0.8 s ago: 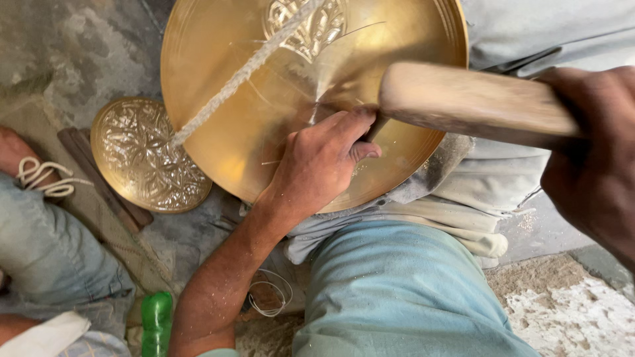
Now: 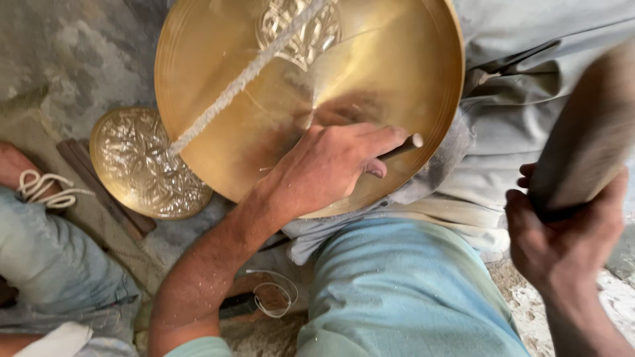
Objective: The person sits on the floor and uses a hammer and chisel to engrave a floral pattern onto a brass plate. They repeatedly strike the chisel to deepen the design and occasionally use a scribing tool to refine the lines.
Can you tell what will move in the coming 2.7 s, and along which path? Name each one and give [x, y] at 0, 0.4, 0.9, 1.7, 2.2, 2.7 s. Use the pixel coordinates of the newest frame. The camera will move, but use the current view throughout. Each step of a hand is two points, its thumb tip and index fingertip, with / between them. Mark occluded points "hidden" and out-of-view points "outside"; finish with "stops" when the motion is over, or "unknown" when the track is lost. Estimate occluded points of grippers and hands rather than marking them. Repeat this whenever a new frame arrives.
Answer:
wooden mallet: [585, 134] [535, 147] [573, 58] [537, 90] [567, 98] [525, 142]
metal chisel: [396, 150] [376, 138] [352, 134] [366, 142] [380, 149] [384, 154]
left hand: [380, 168]/[401, 137] [372, 152]/[375, 125] [369, 155]/[345, 121] [370, 165]/[365, 129] [370, 171]/[377, 141] [372, 177]/[377, 149]
right hand: [521, 197]/[541, 166] [539, 199]/[570, 167] [555, 132]/[544, 115] [538, 161]/[533, 120] [515, 200]/[537, 158] [511, 214]/[536, 163]

